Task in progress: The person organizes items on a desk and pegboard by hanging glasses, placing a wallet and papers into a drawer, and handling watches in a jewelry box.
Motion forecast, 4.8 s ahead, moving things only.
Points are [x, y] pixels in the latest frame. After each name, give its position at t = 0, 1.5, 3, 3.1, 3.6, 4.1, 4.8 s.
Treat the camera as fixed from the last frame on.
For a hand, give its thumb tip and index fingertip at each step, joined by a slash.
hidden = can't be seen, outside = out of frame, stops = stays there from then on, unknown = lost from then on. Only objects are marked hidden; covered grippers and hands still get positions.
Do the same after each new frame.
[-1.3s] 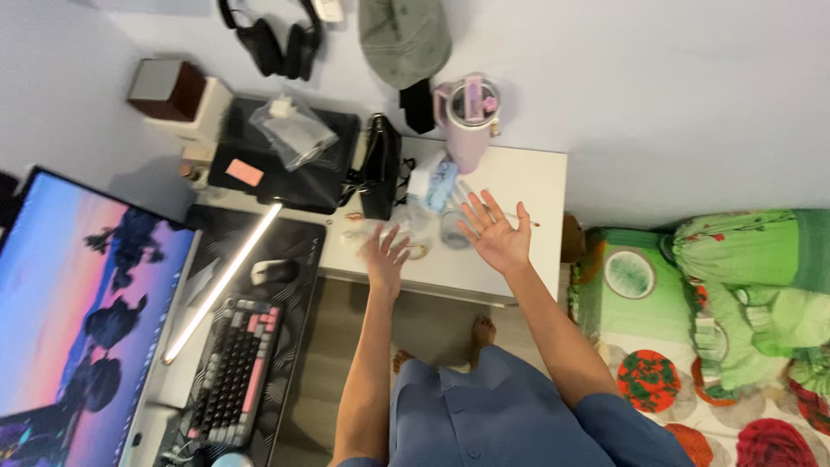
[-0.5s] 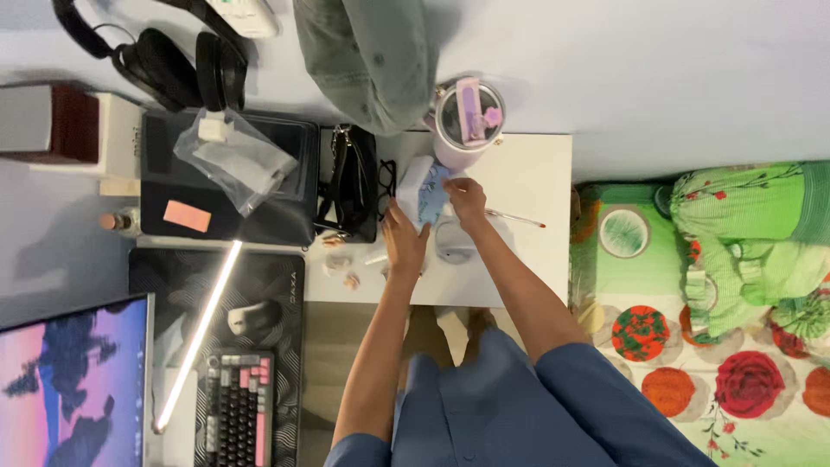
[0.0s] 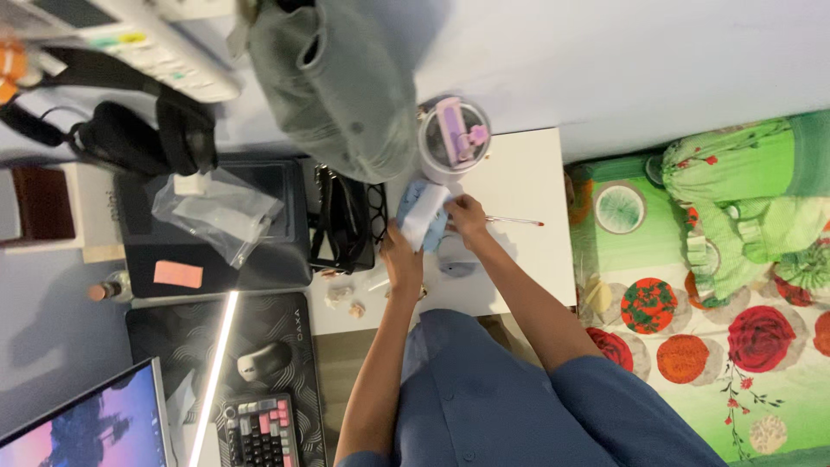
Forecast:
blue tissue pack: [423, 214] [524, 144] stops
black-framed glasses: [377, 214] [377, 214] [323, 201] [305, 202] [238, 186] outside outside
left hand: [421, 247]/[393, 220] [407, 245]/[407, 234] [308, 235]/[313, 227] [296, 238]/[302, 227] [189, 227]/[190, 218] outside outside
right hand: [446, 204]/[448, 206] [429, 227]/[426, 228] [318, 230]/[318, 229] [304, 237]/[310, 237] [229, 242]/[233, 244] outside outside

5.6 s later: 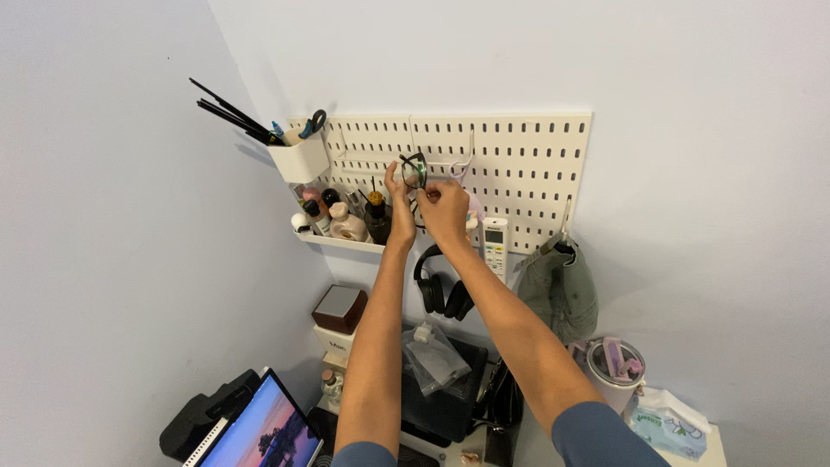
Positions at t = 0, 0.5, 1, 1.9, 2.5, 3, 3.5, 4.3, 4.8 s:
black wallet: hidden hidden hidden hidden hidden [509, 357] [516, 420] outside outside
left hand: [398, 180]/[395, 161] [409, 178]/[406, 163] [414, 268]/[407, 245] [477, 411]/[475, 399] [498, 410]/[488, 397] [498, 412]/[487, 396] [490, 423]/[478, 410] outside outside
right hand: [420, 191]/[427, 191] [418, 188]/[426, 190] [455, 273]/[456, 266] [495, 394]/[492, 386] [493, 395]/[509, 375] [501, 360]/[513, 360] [545, 432]/[542, 416] outside outside

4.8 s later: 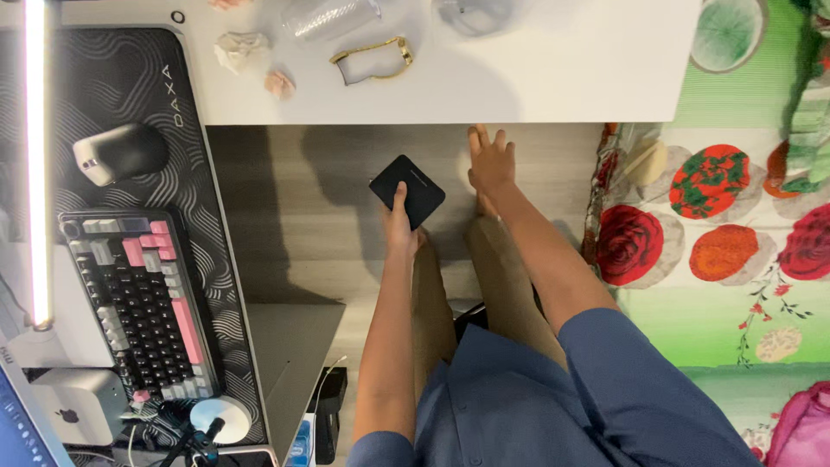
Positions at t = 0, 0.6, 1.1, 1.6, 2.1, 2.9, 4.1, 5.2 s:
black wallet: [407, 189] [419, 200] [423, 220] [463, 162] hidden hidden [456, 134] [456, 134]
white desk drawer: hidden [450, 141] [449, 159] [439, 171] stops
white translucent pouch with cable: [486, 16] [486, 16] [486, 16] [486, 16] [486, 16] [486, 16] [502, 2] [519, 58]
left hand: [400, 185]/[394, 183] [409, 196]/[403, 198] [410, 217]/[407, 215] [445, 161]/[416, 164] [446, 142]/[440, 144] [429, 133]/[442, 133] [493, 110]/[485, 107] [502, 60]/[509, 51]
right hand: [475, 168]/[474, 132] [461, 200]/[467, 170] [456, 214]/[467, 199] [480, 160]/[483, 144] [480, 134]/[485, 127] [573, 61]/[592, 38] [576, 38]/[576, 26] [622, 89]/[616, 14]

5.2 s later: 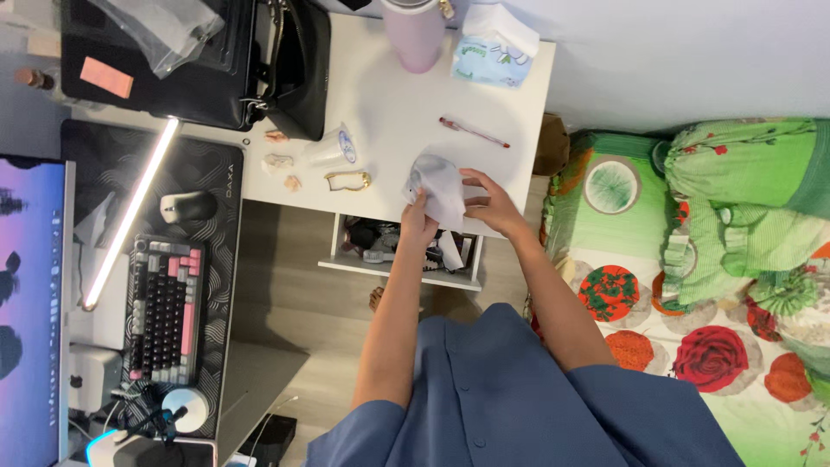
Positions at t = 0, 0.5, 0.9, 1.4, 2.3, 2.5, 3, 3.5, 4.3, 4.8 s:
white translucent pouch with cable: [437, 189] [423, 199] [384, 230] [314, 275] [358, 305] [382, 282] [367, 253] [369, 249] [381, 259] [381, 259]
clear plastic bag with charger: [162, 26] [162, 26] hidden hidden hidden hidden hidden hidden [57, 56] [90, 45]
left hand: [421, 190]/[428, 185] [404, 202]/[408, 196] [364, 240]/[367, 231] [294, 290]/[296, 279] [336, 299]/[346, 297] [345, 291]/[360, 292] [326, 272]/[330, 271] [324, 268]/[328, 264] [117, 133]/[130, 129] [123, 72]/[134, 89]
right hand: [469, 214]/[464, 177] [462, 210]/[450, 194] [432, 217]/[429, 213] [338, 261]/[344, 256] [357, 308]/[360, 302] [385, 283]/[387, 280] [371, 251]/[372, 251] [371, 264]/[380, 253] [150, 72]/[159, 59] [159, 78]/[175, 52]

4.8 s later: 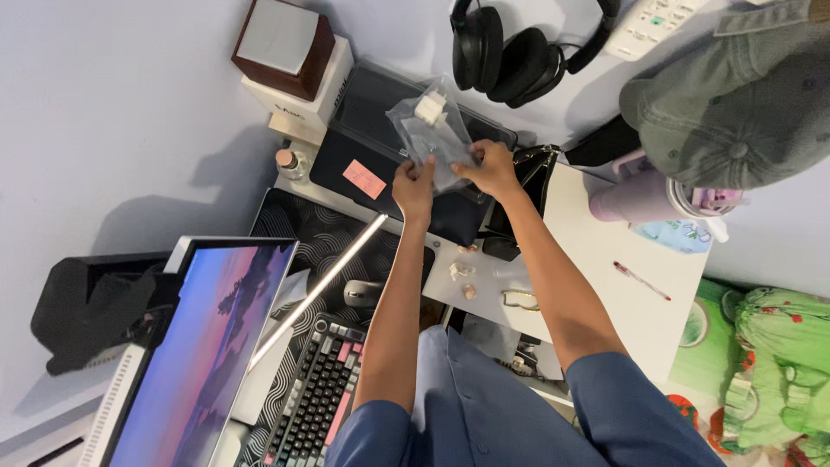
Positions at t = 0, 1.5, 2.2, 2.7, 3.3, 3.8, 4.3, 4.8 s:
clear plastic bag with charger: [433, 134] [514, 414] [486, 364] [484, 353] [484, 360] [473, 369] stops
white paper sleeve: [293, 285] [293, 285] [293, 285] [293, 285] [293, 285] [293, 285] [256, 365] [323, 374]
left hand: [434, 157]/[412, 162] [495, 428]/[497, 424] [463, 367]/[461, 365] [466, 373]/[460, 358] [478, 388]/[469, 375] [353, 413]/[339, 401] [266, 380]/[250, 373] [299, 383]/[288, 375]
right hand: [454, 168]/[473, 149] [529, 434]/[528, 407] [508, 392]/[505, 379] [493, 378]/[515, 358] [500, 392]/[494, 383] [406, 395]/[401, 391] [271, 352]/[253, 346] [355, 379]/[344, 372]

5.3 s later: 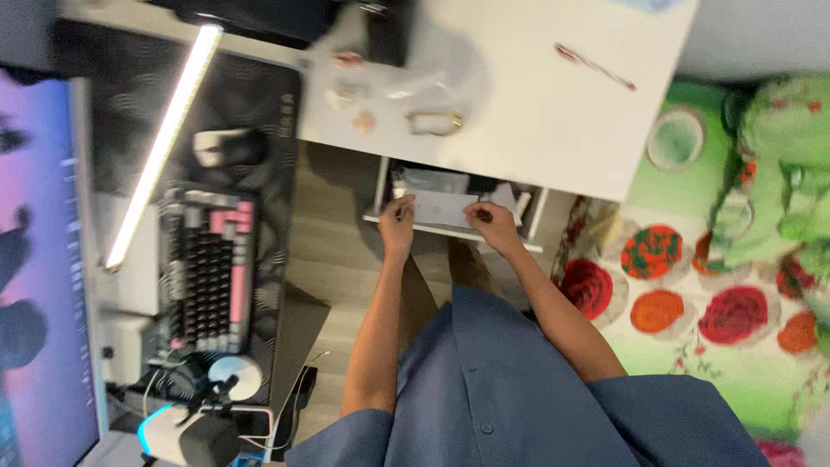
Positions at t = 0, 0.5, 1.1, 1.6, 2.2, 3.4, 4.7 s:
white paper sleeve: [442, 209] [477, 228] [480, 222] [486, 223] [516, 242] hidden hidden
red pen: [595, 67] [595, 67] [595, 67] [595, 67] [595, 67] [604, 53] hidden
left hand: [412, 207]/[412, 198] [453, 234]/[456, 216] [454, 232]/[454, 215] [448, 236]/[449, 219] [450, 195]/[453, 184] [569, 79]/[572, 35] unknown
right hand: [469, 218]/[466, 213] [498, 237]/[496, 226] [499, 232]/[499, 222] [497, 238]/[497, 230] [522, 179]/[521, 170] [656, 73]/[661, 63] unknown

